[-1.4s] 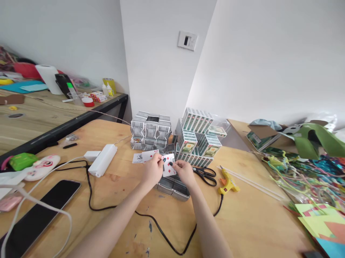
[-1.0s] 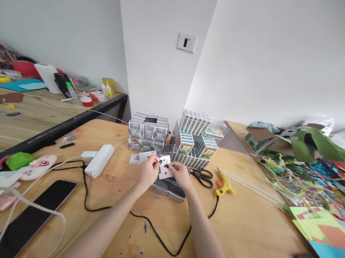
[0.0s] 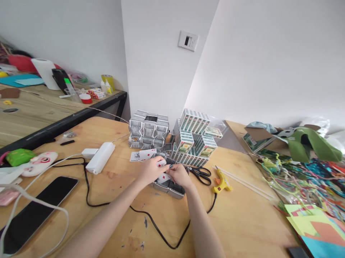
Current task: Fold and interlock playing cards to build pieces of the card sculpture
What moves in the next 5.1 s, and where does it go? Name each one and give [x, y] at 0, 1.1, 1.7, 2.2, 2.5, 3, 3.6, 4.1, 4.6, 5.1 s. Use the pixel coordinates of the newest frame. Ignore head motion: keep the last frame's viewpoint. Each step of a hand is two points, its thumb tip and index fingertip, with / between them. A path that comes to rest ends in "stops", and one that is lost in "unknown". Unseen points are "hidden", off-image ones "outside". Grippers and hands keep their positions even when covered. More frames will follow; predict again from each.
red diamond playing card with folded edges: [163, 172] [166, 174] [165, 173] [166, 161] [167, 161] [167, 163] stops
left hand: [167, 165]/[165, 165] [165, 163]/[162, 168] [163, 161]/[161, 167] [159, 157]/[162, 155] [162, 162]/[164, 155] [161, 163]/[164, 158] [164, 157]/[165, 155] [164, 159]/[164, 158] [164, 161]/[166, 155] [164, 161]/[166, 156]
right hand: [165, 170]/[168, 177] [169, 168]/[166, 170] [171, 171]/[165, 166] [171, 162]/[172, 162] [172, 161]/[174, 157] [173, 160]/[175, 161] [174, 160]/[174, 158] stops

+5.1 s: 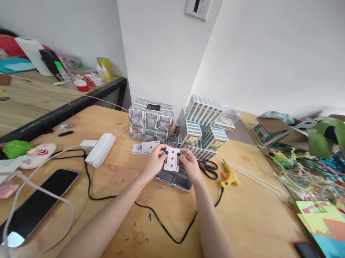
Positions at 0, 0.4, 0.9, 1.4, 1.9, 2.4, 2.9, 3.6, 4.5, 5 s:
red diamond playing card with folded edges: [172, 159] [172, 158] [172, 157] [172, 158] [172, 158] [173, 159] [173, 161] [173, 163] [186, 175] [190, 175]
shallow grey tray of folded cards: [174, 178] [174, 178] [174, 178] [174, 178] [174, 178] [174, 178] [174, 178] [174, 178] [170, 167] [145, 155]
left hand: [168, 154]/[170, 149] [167, 154]/[170, 146] [167, 154]/[170, 145] [168, 153]/[171, 147] [167, 153]/[169, 147] [168, 154]/[171, 150] [167, 154]/[170, 153] [166, 155]/[170, 155] [152, 163]/[154, 151] [120, 154]/[122, 147]
right hand: [179, 154]/[179, 152] [179, 154]/[178, 150] [179, 154]/[176, 147] [180, 155]/[176, 150] [179, 155]/[175, 148] [179, 156]/[175, 150] [179, 156]/[177, 155] [178, 158]/[178, 157] [197, 178]/[196, 174] [200, 177]/[199, 173]

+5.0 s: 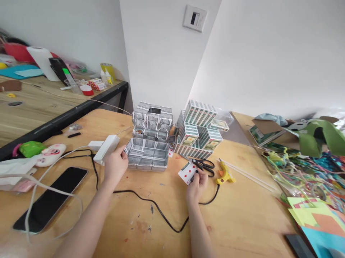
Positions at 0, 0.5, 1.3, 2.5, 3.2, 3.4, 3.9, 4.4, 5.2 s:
red diamond playing card with folded edges: [188, 173] [179, 167] [173, 166] [176, 168] [173, 165] [172, 165] [172, 166] stops
shallow grey tray of folded cards: [147, 154] [138, 146] stops
left hand: [124, 153]/[126, 147] [157, 158]/[159, 156] [171, 160]/[174, 161] [172, 163]/[174, 164] [173, 159]/[175, 156] [173, 158]/[174, 162] [173, 160]/[174, 162] [174, 159]/[174, 165] [174, 161]/[170, 168]
right hand: [197, 174]/[197, 171] [183, 164]/[184, 163] [179, 162]/[180, 162] [180, 162]/[176, 162] [177, 160]/[176, 161] [176, 161]/[175, 162] [175, 160]/[171, 165] [177, 162]/[173, 166] [175, 165]/[175, 170]

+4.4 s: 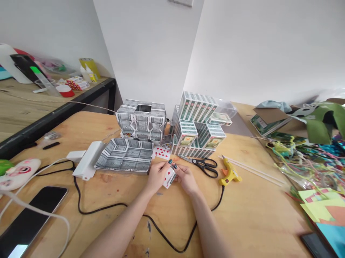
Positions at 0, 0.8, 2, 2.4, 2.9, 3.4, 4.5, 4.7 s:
red diamond playing card with folded edges: [170, 176] [170, 175] [174, 170] [174, 171] [176, 173] [176, 172] [173, 166] [169, 168]
left hand: [171, 164]/[172, 171] [171, 166]/[167, 174] [170, 166]/[172, 167] [170, 164]/[172, 166] [173, 168]/[178, 163] [173, 167]/[177, 163] [169, 164]/[172, 156] [167, 162]/[171, 157]
right hand: [174, 168]/[171, 173] [172, 171]/[173, 176] [177, 165]/[176, 163] [176, 165]/[175, 164] [179, 162]/[178, 165] [180, 162]/[179, 163] [179, 161]/[179, 160] [173, 164]/[174, 167]

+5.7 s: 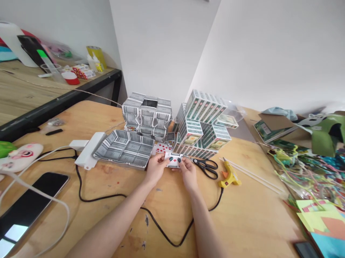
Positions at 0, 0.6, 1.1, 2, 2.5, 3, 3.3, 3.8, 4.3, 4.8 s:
red diamond playing card with folded edges: [173, 161] [170, 162] [172, 160] [167, 161] [168, 163] [169, 165] [169, 166] [167, 167] [170, 170] [169, 172]
left hand: [171, 159]/[172, 155] [166, 156]/[168, 153] [167, 157]/[170, 160] [161, 158]/[165, 155] [162, 158]/[167, 157] [164, 159]/[169, 157] [164, 161]/[169, 159] [163, 159]/[166, 162] [166, 161]/[169, 155] [167, 161]/[171, 159]
right hand: [180, 160]/[178, 161] [171, 168]/[173, 165] [169, 167]/[173, 165] [170, 163]/[169, 159] [174, 162]/[172, 161] [174, 163]/[172, 161] [174, 164]/[174, 163] [172, 164]/[173, 165] [178, 160]/[171, 166] [171, 165]/[168, 171]

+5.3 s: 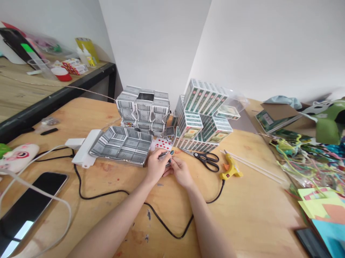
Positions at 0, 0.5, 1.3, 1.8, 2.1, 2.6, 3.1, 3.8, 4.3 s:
red diamond playing card with folded edges: [169, 162] [168, 162] [170, 162] [171, 162] [171, 162] [171, 160] [176, 155] [176, 158] [175, 158]
right hand: [169, 160]/[166, 162] [170, 158]/[166, 163] [171, 159]/[167, 164] [171, 159]/[167, 163] [171, 161]/[168, 164] [171, 165]/[167, 165] [180, 154]/[180, 155] [179, 157]/[176, 157] [179, 157]/[176, 156]

